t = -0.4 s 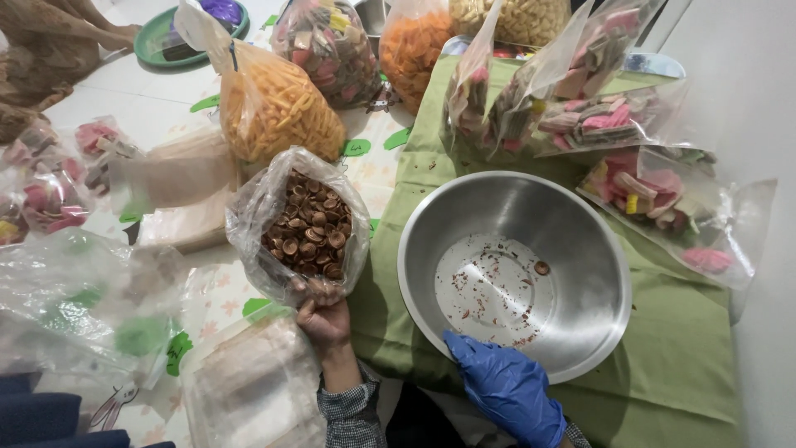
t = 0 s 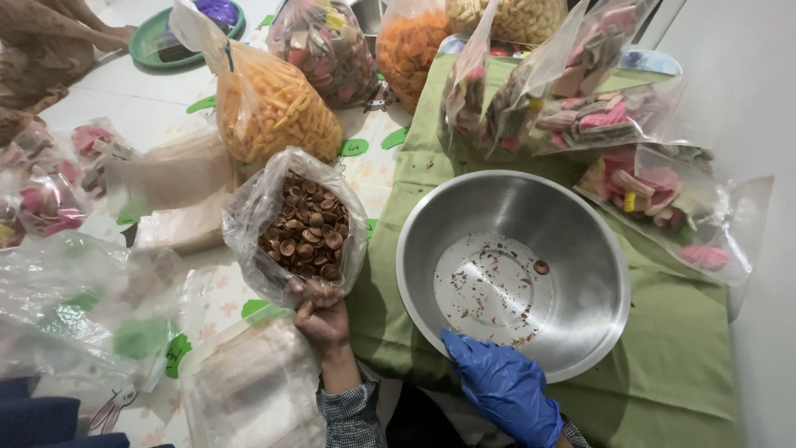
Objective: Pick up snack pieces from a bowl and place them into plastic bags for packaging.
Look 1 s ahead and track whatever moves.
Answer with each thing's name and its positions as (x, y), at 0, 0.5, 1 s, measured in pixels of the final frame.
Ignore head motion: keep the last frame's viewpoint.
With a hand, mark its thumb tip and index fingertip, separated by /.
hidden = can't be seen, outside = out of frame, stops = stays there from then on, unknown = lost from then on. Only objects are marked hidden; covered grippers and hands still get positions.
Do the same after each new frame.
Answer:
right hand: (473, 363)/(445, 329) (468, 365)/(445, 328) (457, 367)/(449, 328)

